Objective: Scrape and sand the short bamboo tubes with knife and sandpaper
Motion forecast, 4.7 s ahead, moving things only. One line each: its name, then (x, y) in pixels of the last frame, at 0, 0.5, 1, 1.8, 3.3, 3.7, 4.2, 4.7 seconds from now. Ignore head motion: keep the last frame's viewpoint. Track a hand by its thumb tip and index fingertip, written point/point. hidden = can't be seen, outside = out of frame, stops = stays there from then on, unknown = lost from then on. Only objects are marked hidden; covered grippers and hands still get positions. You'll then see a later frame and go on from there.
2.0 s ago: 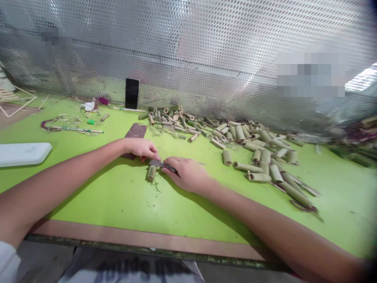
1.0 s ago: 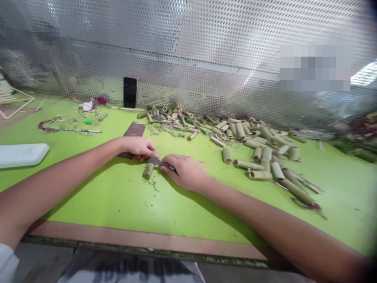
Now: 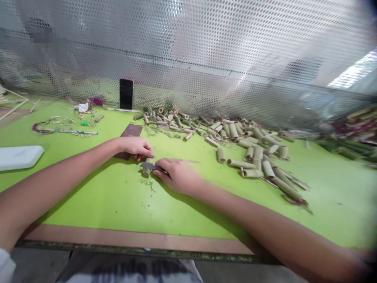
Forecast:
small knife with dark handle: (154, 167) (157, 164) (157, 161) (153, 170) (156, 164) (158, 160) (157, 159) (156, 166)

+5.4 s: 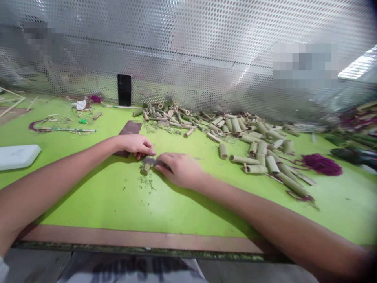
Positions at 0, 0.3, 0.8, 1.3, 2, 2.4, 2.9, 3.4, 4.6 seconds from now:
small knife with dark handle: (156, 163) (158, 162) (153, 171) (155, 169) (156, 158) (156, 157) (158, 165) (156, 157) (156, 164)

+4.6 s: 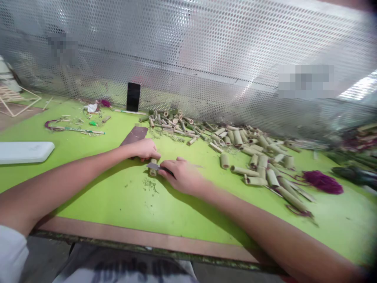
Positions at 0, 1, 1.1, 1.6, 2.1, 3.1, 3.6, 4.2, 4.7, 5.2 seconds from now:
right hand: (160, 170)/(162, 173) (161, 174)/(163, 175) (160, 173)/(163, 174) (160, 168)/(161, 169) (160, 167)/(162, 168) (160, 166)/(160, 167) (160, 164)/(161, 165) (158, 170)/(161, 170) stops

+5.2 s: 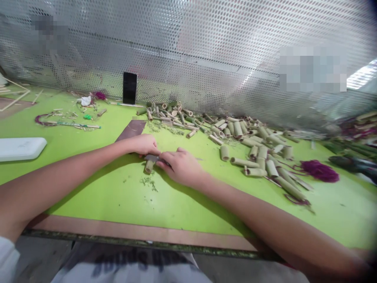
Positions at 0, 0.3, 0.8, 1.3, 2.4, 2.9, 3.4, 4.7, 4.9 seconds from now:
short bamboo tube: (150, 165) (149, 165) (150, 164) (151, 162) (150, 165) (150, 165) (150, 164) (153, 160) (155, 159)
small knife with dark handle: (158, 159) (157, 164) (156, 165) (155, 166) (158, 162) (158, 160) (158, 157) (157, 164) (158, 162)
left hand: (158, 155)/(149, 157) (157, 156)/(149, 156) (157, 155)/(149, 156) (157, 154)/(149, 156) (156, 154)/(149, 155) (156, 154)/(150, 155) (157, 153)/(150, 155) (164, 150)/(150, 154) (166, 151)/(151, 153)

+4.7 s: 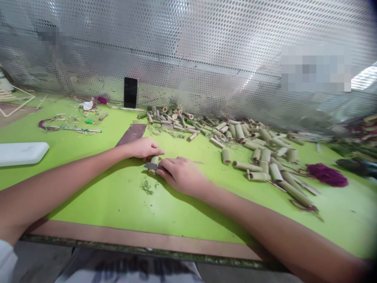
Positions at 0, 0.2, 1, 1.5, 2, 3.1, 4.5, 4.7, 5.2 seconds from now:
small knife with dark handle: (157, 167) (159, 165) (159, 166) (157, 170) (159, 167) (162, 161) stops
right hand: (157, 169)/(162, 170) (159, 168)/(164, 169) (161, 167)/(163, 168) (158, 169)/(161, 169) (160, 167)/(163, 168) (162, 164)/(162, 163) (161, 164)/(163, 164) stops

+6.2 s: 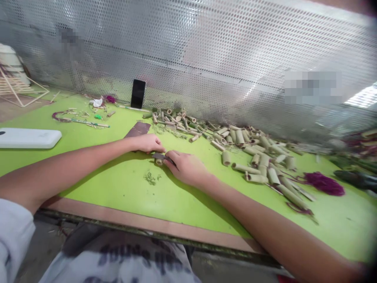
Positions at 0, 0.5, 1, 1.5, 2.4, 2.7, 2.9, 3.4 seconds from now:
small knife with dark handle: (164, 157) (164, 157) (163, 168) (163, 156) stops
right hand: (165, 160)/(166, 159) (164, 160)/(164, 157) (165, 167)/(168, 170) (164, 159)/(163, 158) (164, 159)/(166, 161) (166, 161)/(168, 163) (167, 158)/(167, 159) (165, 161)/(166, 160)

